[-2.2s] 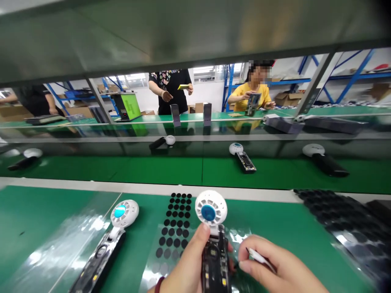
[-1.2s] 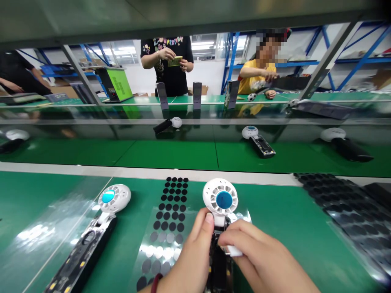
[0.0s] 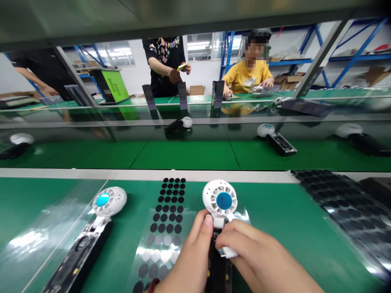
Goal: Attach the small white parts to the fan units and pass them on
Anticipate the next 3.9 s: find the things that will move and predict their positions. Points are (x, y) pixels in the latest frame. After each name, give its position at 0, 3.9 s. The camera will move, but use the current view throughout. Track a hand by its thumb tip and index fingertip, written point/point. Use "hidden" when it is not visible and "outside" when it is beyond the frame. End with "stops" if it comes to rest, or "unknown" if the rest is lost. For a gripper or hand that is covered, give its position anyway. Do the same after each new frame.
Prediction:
handheld fan with white head and black handle: (220, 232) (205, 140)
handheld fan with white head and black handle: (179, 125) (264, 172)
left hand: (211, 213)/(219, 210) (237, 163)/(228, 162)

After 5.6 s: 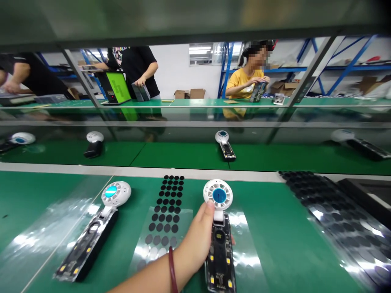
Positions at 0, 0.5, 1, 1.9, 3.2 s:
handheld fan with white head and black handle: (219, 232) (220, 232) (221, 227) (222, 222) (224, 219)
left hand: (210, 201)/(221, 212) (211, 201)/(221, 212) (214, 203)/(225, 216) (218, 203)/(216, 203) (222, 213)/(223, 217)

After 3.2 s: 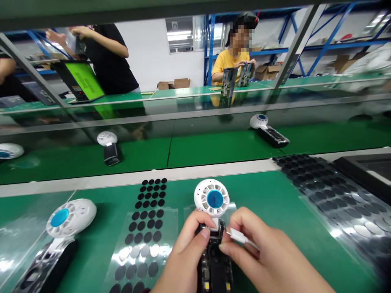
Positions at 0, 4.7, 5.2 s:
handheld fan with white head and black handle: (214, 234) (143, 130) (143, 130)
handheld fan with white head and black handle: (110, 148) (199, 143) (207, 225)
left hand: (211, 226)/(213, 230) (208, 137)/(203, 133) (207, 233)/(194, 197)

